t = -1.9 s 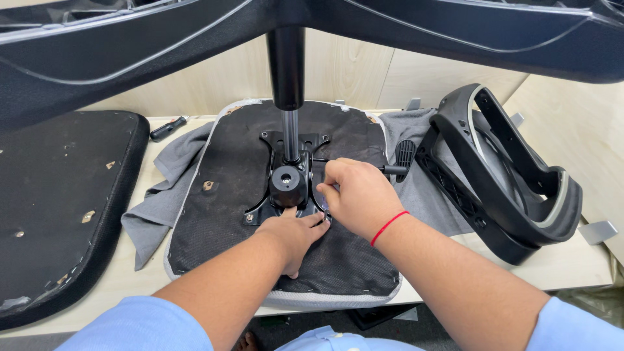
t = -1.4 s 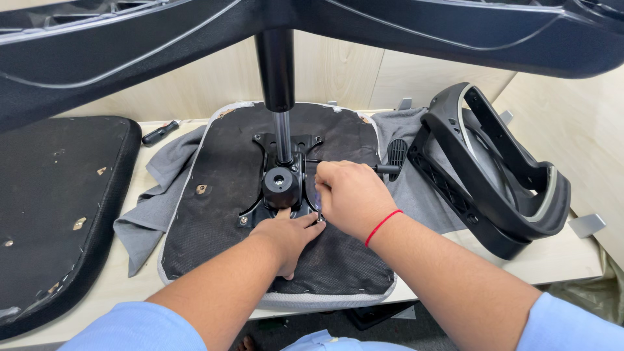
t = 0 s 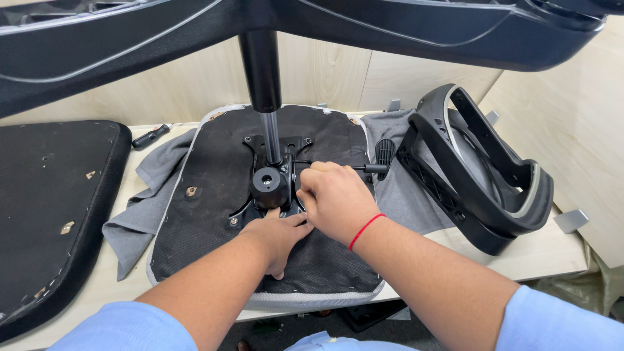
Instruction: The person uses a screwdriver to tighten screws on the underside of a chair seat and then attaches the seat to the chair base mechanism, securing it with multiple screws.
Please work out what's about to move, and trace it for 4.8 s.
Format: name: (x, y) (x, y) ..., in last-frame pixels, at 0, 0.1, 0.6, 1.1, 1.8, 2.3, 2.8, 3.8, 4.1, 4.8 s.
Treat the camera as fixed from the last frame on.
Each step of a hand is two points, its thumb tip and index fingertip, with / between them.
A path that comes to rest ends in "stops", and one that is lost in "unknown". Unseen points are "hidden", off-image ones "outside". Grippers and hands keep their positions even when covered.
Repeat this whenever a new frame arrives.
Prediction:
right hand: (303, 194)/(312, 197) (297, 194)/(308, 197) (305, 185)/(321, 187) (285, 201)/(297, 201) (303, 189)/(308, 187) (307, 186)/(311, 187) (300, 190)/(305, 190) (301, 189)/(313, 187) (299, 190)/(308, 187) (301, 188)/(299, 183)

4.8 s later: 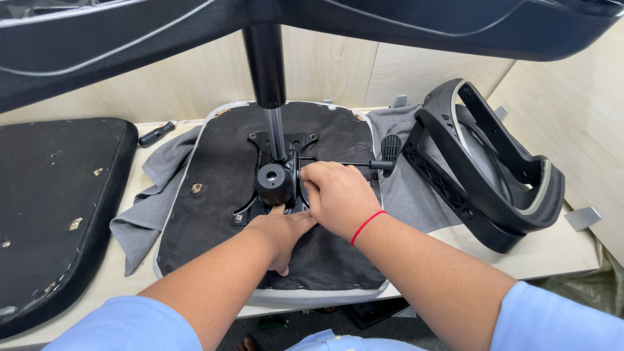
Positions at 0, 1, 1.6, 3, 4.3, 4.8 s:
right hand: (306, 184)/(303, 178) (307, 185)/(311, 181) (305, 183)/(308, 184) (316, 181)/(322, 182) (302, 188)/(314, 191) (311, 182)/(316, 183)

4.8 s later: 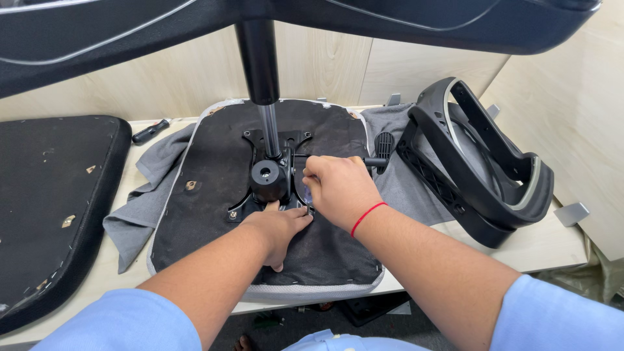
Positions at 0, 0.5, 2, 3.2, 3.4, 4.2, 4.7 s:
left hand: (273, 271)/(310, 218) (271, 271)/(312, 218) (301, 246)/(305, 224) (317, 187)/(313, 176) (319, 189)/(312, 176) (325, 180)/(319, 178) (315, 182)/(316, 179)
right hand: (305, 179)/(310, 180) (298, 177)/(308, 177) (323, 197)/(322, 181) (331, 251)/(343, 227) (329, 250)/(341, 227) (338, 244)/(352, 232) (335, 247)/(351, 233)

